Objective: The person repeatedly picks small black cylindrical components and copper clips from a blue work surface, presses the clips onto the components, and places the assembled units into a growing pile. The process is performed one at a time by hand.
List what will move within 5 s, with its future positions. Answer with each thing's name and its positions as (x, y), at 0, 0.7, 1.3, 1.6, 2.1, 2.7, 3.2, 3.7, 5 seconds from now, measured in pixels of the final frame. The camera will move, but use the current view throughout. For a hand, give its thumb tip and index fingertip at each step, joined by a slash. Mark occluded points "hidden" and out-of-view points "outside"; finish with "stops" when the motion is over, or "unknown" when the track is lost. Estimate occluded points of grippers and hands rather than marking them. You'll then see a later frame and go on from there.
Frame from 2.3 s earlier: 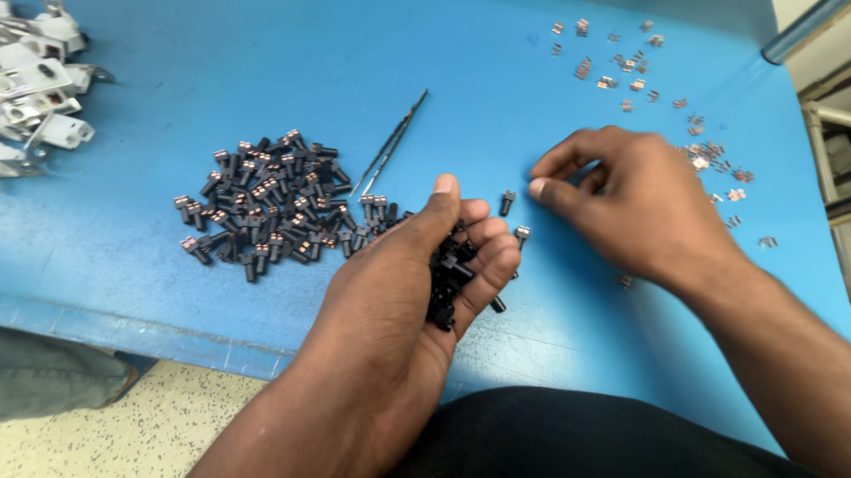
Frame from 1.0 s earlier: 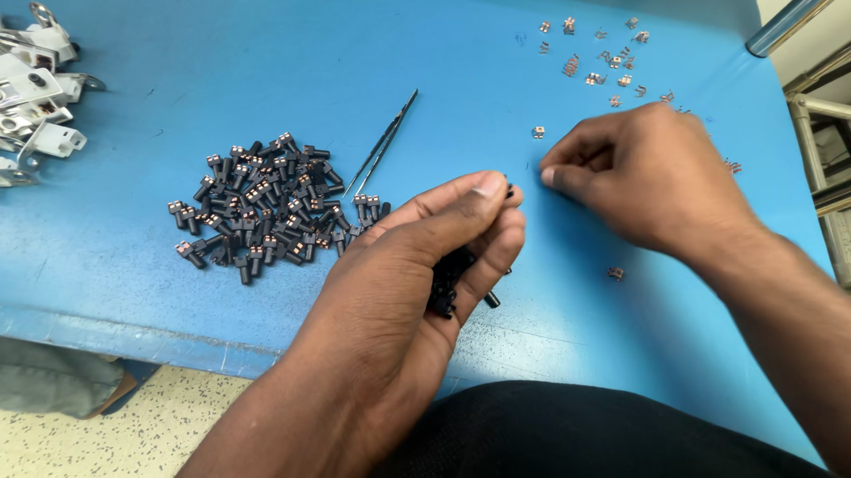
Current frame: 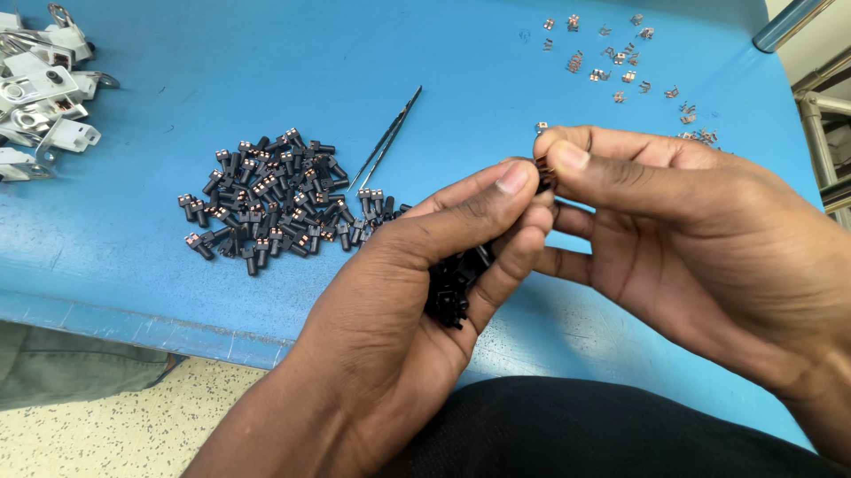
handful of black cylindrical components: (455, 285) (453, 287) (442, 284) (434, 268) (441, 261) (469, 246) (459, 259) (439, 275) (444, 253)
black cylindrical component: (541, 177) (537, 165) (508, 168) (535, 219) stops
black cylindrical component: hidden hidden hidden (470, 221) (471, 173) (505, 128) (491, 152) (553, 217) (547, 214)
small copper clip: (547, 170) (549, 167) (539, 192) (534, 202) (529, 213) stops
small copper clip: (541, 127) (541, 127) (541, 127) (541, 127) (527, 143) (513, 124) (499, 153) hidden (553, 220)
small copper clip: hidden hidden hidden (590, 140) (590, 140) (590, 140) (590, 140) (590, 140) (551, 179)
left hand: (504, 180)/(530, 183) (502, 171)/(530, 176) (485, 175)/(511, 180) (443, 198)/(478, 206) (450, 152)/(490, 185) (472, 117)/(509, 149) (461, 131)/(491, 167) (453, 203)/(462, 211) (465, 187)/(475, 194)
right hand: (572, 149)/(527, 177) (578, 138)/(535, 162) (540, 182)/(518, 155) (554, 204)/(555, 205) (541, 148)/(556, 146) (548, 105)/(499, 137) (520, 127)/(487, 140) (560, 215)/(576, 219) (571, 188)/(557, 170)

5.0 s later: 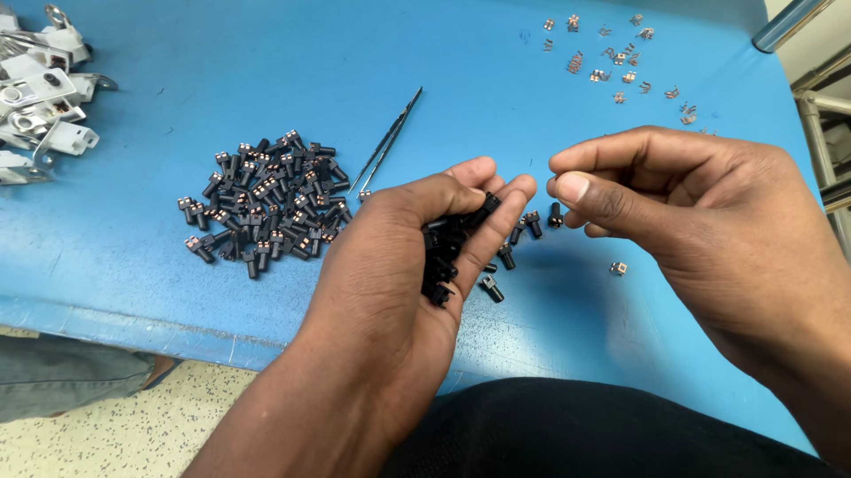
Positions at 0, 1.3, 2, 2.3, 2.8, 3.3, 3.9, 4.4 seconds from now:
handful of black cylindrical components: (445, 255) (472, 282) (461, 265) (478, 246) (461, 278) (448, 322) (440, 297) (445, 288)
black cylindrical component: (485, 207) (556, 212) (547, 229) stops
black cylindrical component: hidden hidden (495, 169) (514, 152) (530, 146) (573, 211) (577, 196) (537, 200)
small copper clip: (553, 181) (554, 221) (548, 234) stops
small copper clip: (603, 139) (603, 139) (573, 159) (578, 163) (570, 131) (578, 208) (550, 203) (532, 200)
left hand: (467, 189)/(476, 196) (491, 197)/(512, 229) (486, 172)/(512, 174) (492, 141)/(525, 159) (509, 164)/(532, 162) (539, 225)/(562, 219) (479, 222)/(494, 212) (476, 197)/(491, 208)
right hand: (572, 190)/(558, 172) (575, 196)/(570, 184) (585, 171)/(589, 165) (610, 149)/(581, 154) (603, 111)/(560, 129) (594, 174)/(550, 202) (597, 193)/(594, 186) (617, 286)/(620, 264)

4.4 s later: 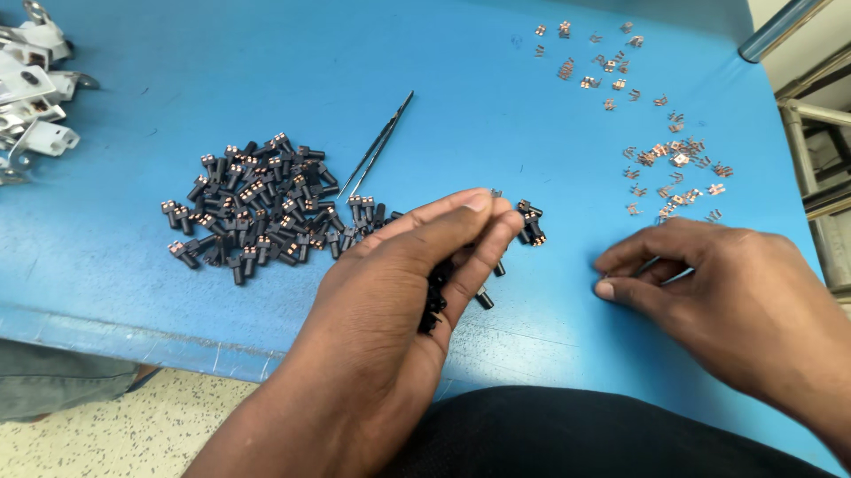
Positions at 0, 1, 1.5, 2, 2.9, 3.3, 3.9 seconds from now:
handful of black cylindrical components: (435, 295) (444, 303) (439, 305) (445, 294) (441, 301) (448, 308) (443, 296)
black cylindrical component: hidden (523, 215) (529, 201) (534, 189) (573, 228) (560, 238) (560, 238)
black cylindrical component: hidden hidden hidden hidden (485, 259) (516, 231) (516, 179)
small copper clip: (602, 276) (567, 230) (536, 191) (551, 176) (560, 218) (563, 231) (563, 231)
small copper clip: (633, 210) hidden hidden hidden hidden (631, 209) (527, 166)
left hand: (466, 203)/(481, 213) (496, 192)/(520, 172) (498, 208)/(519, 187) (507, 203)/(517, 180) (475, 232)/(497, 233) (495, 202)/(505, 223) (491, 171)/(521, 186)
right hand: (607, 292)/(609, 269) (543, 175)/(500, 206) (563, 173)/(520, 193) (589, 153)/(539, 175) (598, 236)/(602, 231) (642, 226)/(645, 215) (544, 179)/(529, 157)

